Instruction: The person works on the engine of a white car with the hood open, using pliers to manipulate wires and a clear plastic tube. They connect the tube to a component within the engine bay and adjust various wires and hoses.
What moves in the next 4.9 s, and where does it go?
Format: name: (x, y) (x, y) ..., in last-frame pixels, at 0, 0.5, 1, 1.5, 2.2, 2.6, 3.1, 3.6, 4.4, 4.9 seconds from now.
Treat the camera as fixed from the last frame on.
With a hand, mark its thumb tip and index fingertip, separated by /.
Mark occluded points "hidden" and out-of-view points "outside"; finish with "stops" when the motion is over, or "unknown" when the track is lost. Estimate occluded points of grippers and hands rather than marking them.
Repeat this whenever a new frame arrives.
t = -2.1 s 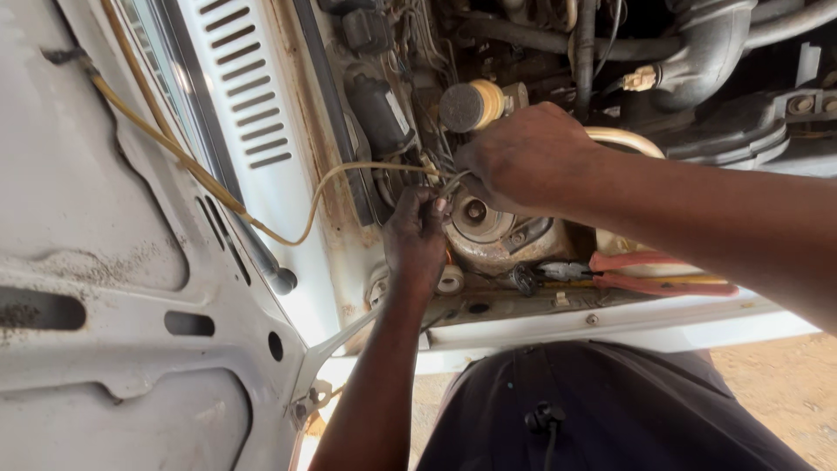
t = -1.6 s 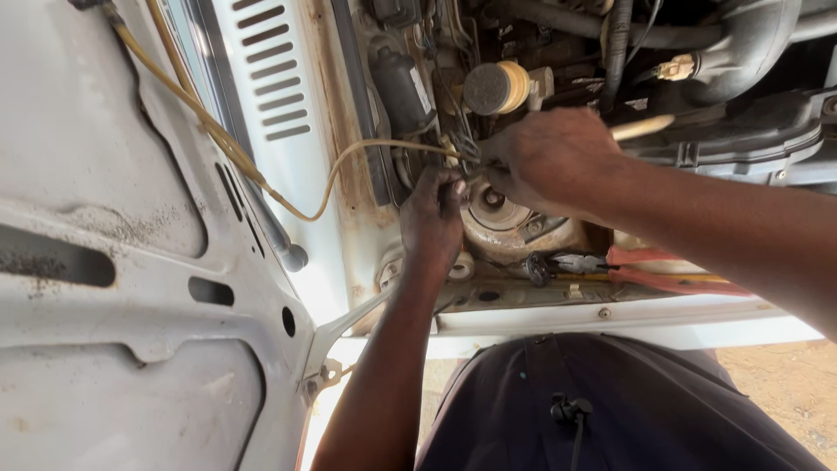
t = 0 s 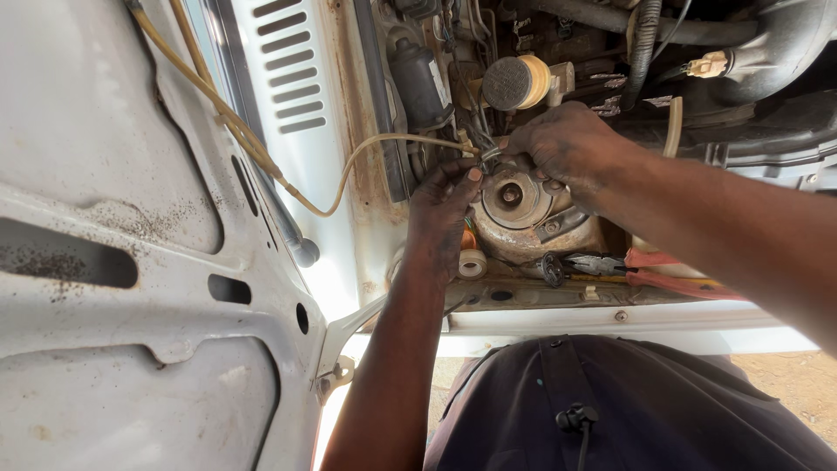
clear yellowish plastic tube: (674, 131) (676, 125) (666, 158) (662, 139) (574, 141) (559, 138) (636, 103) (629, 123) (544, 246) (507, 276)
left hand: (481, 173)/(475, 165) (481, 177)/(479, 167) (478, 172)/(476, 164) (469, 174)/(471, 165) (478, 180)/(473, 164) (463, 179)/(464, 166) (435, 183)/(441, 176) (434, 185)/(420, 165) (605, 298)/(605, 244) (505, 331)/(506, 325)
right hand: (506, 146)/(502, 161) (498, 159)/(499, 162) (507, 144)/(505, 166) (508, 172)/(509, 182) (611, 159)/(605, 123) (601, 160)/(603, 122) (790, 134)/(767, 97) (798, 180)/(757, 129) (686, 323)/(691, 289) (797, 233)/(836, 178)

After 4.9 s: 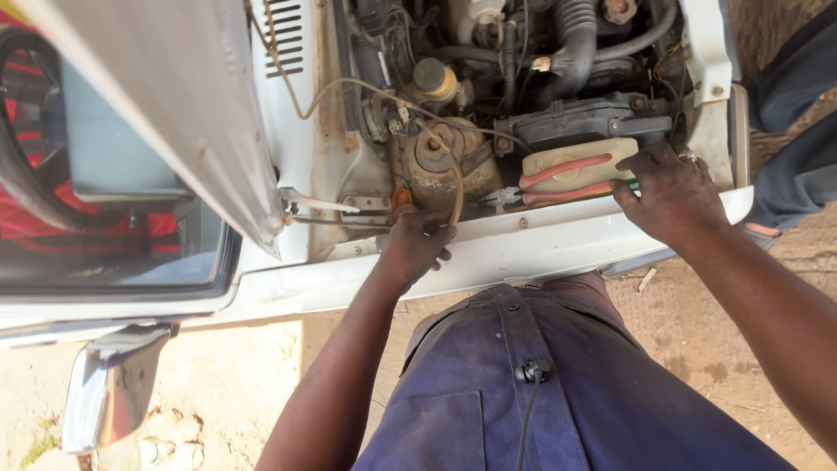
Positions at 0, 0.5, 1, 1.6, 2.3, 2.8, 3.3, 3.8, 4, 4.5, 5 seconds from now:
clear yellowish plastic tube: (459, 186) (436, 197) (415, 214) (414, 203) (443, 206) (433, 211) (399, 253) (393, 260) (391, 260) (395, 265) (419, 262)
red-handled pliers: (544, 187) (544, 187) (527, 177) (529, 147) (502, 154) (535, 178) (492, 169) (477, 166) (472, 170) (471, 178) (475, 183)
left hand: (451, 229)/(451, 232) (423, 243)/(421, 230) (400, 266)/(393, 245) (414, 252)/(406, 236) (444, 266)/(437, 251) (440, 277)/(436, 265) (423, 291)/(413, 272) (418, 299)/(397, 270) (416, 298)/(388, 265) (405, 303)/(402, 271) (427, 289)/(439, 265)
right hand: (615, 186)/(630, 162) (614, 204)/(610, 166) (567, 180)/(552, 141) (552, 167)/(570, 112) (668, 100)/(505, 207) (547, 200)/(550, 180) (522, 184)/(510, 154) (501, 174)/(485, 152) (497, 180)/(484, 167) (494, 177)/(492, 159) (419, 138)/(419, 138)

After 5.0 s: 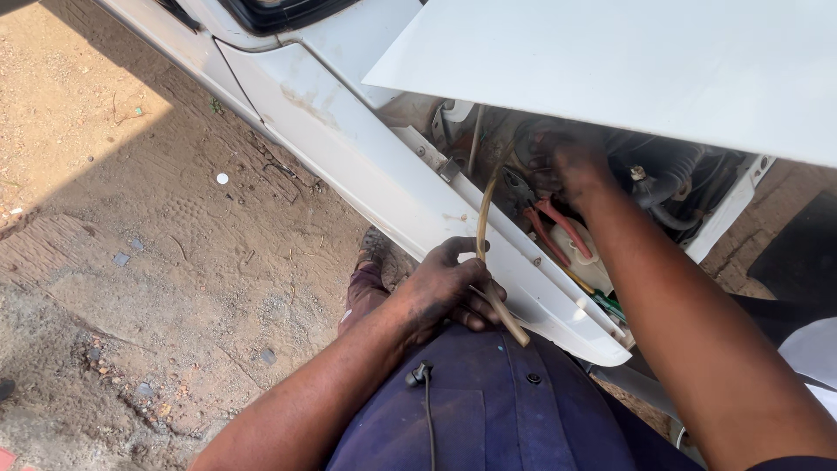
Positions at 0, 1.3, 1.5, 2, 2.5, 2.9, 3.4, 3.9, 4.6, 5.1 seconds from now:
clear yellowish plastic tube: (483, 233) (497, 253) (497, 253) (502, 257) (537, 236) (631, 201) (640, 192) (630, 197) (640, 212) (632, 220)
left hand: (483, 264)/(482, 248) (502, 249)/(512, 268) (504, 252)/(515, 274) (514, 256)/(519, 275) (533, 251)/(526, 267) (525, 152)/(527, 149) (512, 128)/(520, 121) (522, 126)/(519, 120) (544, 140)/(546, 130) (556, 137)/(564, 128)
right hand: (540, 138)/(535, 137) (532, 90)/(530, 91) (533, 87)/(531, 88) (529, 81)/(528, 81) (514, 159)/(516, 162) (543, 165)/(549, 160) (545, 168)/(545, 150) (569, 171)/(558, 152) (574, 182)/(568, 162) (574, 172)/(571, 155)

